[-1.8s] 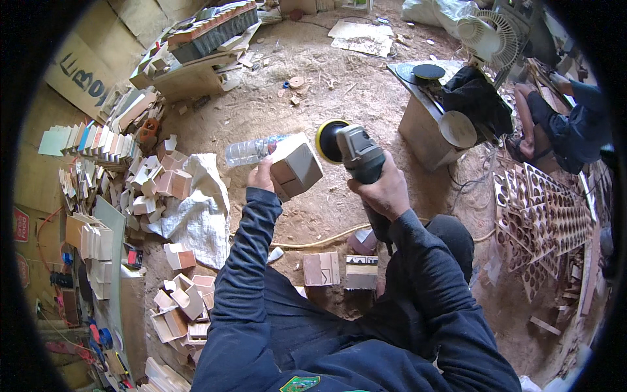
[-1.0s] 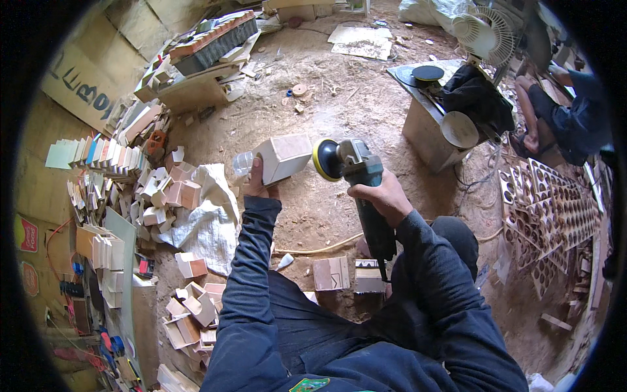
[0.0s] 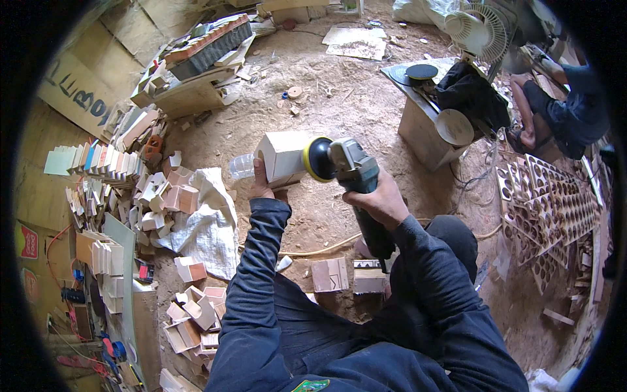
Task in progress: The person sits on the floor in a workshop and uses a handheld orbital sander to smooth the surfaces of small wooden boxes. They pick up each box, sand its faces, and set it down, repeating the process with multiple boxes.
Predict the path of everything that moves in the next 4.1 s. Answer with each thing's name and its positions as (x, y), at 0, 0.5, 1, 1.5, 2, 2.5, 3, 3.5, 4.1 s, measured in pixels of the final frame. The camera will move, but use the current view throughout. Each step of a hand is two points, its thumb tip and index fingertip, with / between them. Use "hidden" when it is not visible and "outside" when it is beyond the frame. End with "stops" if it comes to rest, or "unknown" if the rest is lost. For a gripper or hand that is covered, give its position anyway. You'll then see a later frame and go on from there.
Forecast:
handheld sander with yellow-rimmed disc: (356, 174) (366, 172) (360, 174) (361, 175) (357, 175) (351, 175) (361, 175) (338, 182) (341, 186)
small wooden box: (285, 157) (255, 197) (125, 205) (125, 205) (125, 205) (125, 205) (125, 205) (125, 205) hidden
small wooden box: (190, 269) (190, 269) (198, 270) (206, 271) (212, 272) (210, 269) (215, 270) (207, 203) (263, 162)
left hand: (251, 162)/(266, 156) (215, 171)/(227, 164) (181, 229)/(172, 227) (203, 268)/(196, 265) (199, 270)/(195, 267) (213, 266)/(211, 266) (204, 268)/(200, 269) (211, 208)/(205, 207) (250, 157)/(256, 161)
right hand: (343, 196)/(351, 173) (360, 185)/(362, 176) (356, 192)/(357, 181) (356, 194)/(357, 182) (350, 196)/(353, 180) (343, 196)/(349, 176) (350, 197)/(356, 177) (333, 208)/(334, 182) (335, 208)/(349, 180)

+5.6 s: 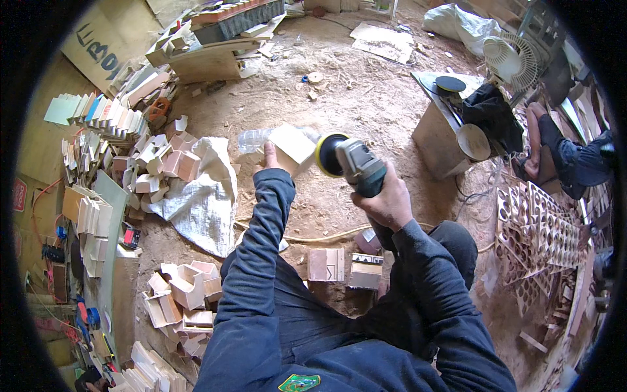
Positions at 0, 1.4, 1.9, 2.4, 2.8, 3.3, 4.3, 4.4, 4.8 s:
handheld sander with yellow-rimmed disc: (362, 172) (376, 175) (370, 170) (367, 172) (367, 171) (380, 168) (373, 172) (380, 171) (378, 168)
small wooden box: (290, 149) (291, 154) (318, 177) (312, 173) (311, 169) (302, 148) (299, 141) stops
left hand: (265, 140)/(271, 154) (257, 147)/(280, 140) (287, 153)/(301, 165) (283, 151)/(295, 159) (289, 148)/(295, 156) (287, 143)/(285, 143) (273, 136)/(283, 133) (264, 136)/(279, 129) (266, 138)/(281, 132)
right hand: (354, 195)/(374, 172) (364, 197)/(377, 168) (360, 191)/(374, 166) (361, 194)/(378, 167) (358, 195)/(371, 166) (366, 190)/(379, 163) (360, 192)/(362, 174) (367, 187)/(369, 172) (362, 185)/(370, 165)

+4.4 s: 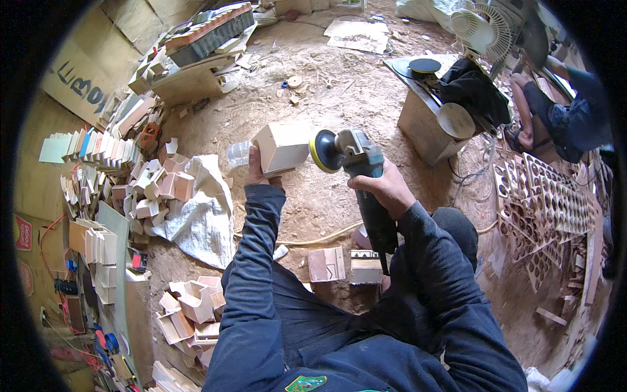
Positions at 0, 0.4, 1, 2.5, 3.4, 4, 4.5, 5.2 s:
handheld sander with yellow-rimmed disc: (362, 166) (359, 163) (360, 169) (320, 201) (325, 183) (349, 183) (337, 188) (328, 188)
small wooden box: (281, 148) (284, 146) (283, 150) (124, 200) stops
small wooden box with reddish side: hidden hidden hidden hidden (230, 169) (253, 225) (246, 160) (253, 160)
left hand: (246, 149)/(261, 139) (248, 150)/(263, 142) (240, 151)/(264, 147) (232, 276)/(219, 273) (178, 176)/(212, 168) (249, 222)/(244, 205) (230, 164)/(231, 171) (240, 148)/(240, 155)
right hand: (350, 184)/(352, 168) (345, 182)/(352, 161) (350, 185)/(356, 168) (317, 219)/(319, 205) (312, 205)/(320, 184) (334, 200)/(343, 186) (323, 209)/(335, 187) (313, 210)/(334, 187)

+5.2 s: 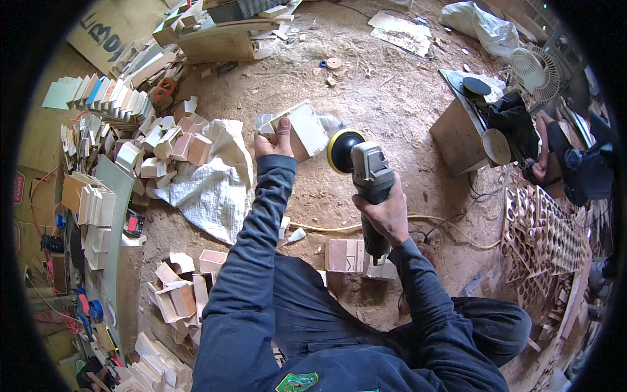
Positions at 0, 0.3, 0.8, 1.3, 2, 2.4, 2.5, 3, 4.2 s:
handheld sander with yellow-rimmed disc: (371, 177) (368, 175) (367, 173) (364, 175) (371, 173) (362, 177) (359, 179) (360, 162) (383, 156)
small wooden box with reddish side: (295, 131) (301, 126) (300, 127) (304, 131) (303, 139) (294, 139) (297, 137) (314, 147) (319, 156)
left hand: (286, 116)/(278, 123) (294, 113)/(285, 122) (290, 111)/(285, 123) (285, 113)/(284, 126) (277, 122)/(278, 145) (252, 126)/(285, 120) (257, 127)/(285, 121) (298, 135)/(295, 132) (293, 135)/(295, 140)
right hand: (354, 196)/(376, 176) (352, 197)/(376, 175) (352, 192)/(377, 172) (353, 195)/(376, 172) (355, 193)/(379, 172) (351, 199)/(375, 176) (348, 201)/(372, 178) (349, 186)/(371, 160) (367, 176)/(380, 154)

